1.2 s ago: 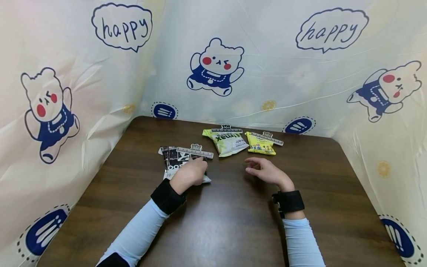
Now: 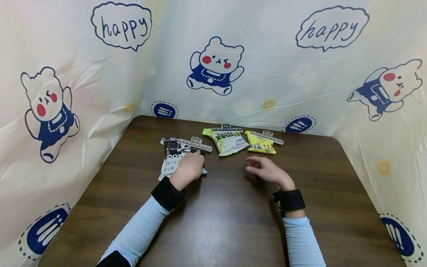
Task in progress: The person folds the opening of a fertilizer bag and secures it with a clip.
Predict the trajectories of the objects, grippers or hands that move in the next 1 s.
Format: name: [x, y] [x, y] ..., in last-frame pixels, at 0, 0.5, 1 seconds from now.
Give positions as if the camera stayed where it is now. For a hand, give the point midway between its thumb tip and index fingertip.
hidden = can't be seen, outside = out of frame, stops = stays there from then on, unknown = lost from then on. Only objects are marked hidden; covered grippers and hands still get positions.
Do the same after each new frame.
left hand: [192, 168] [193, 162] [192, 158]

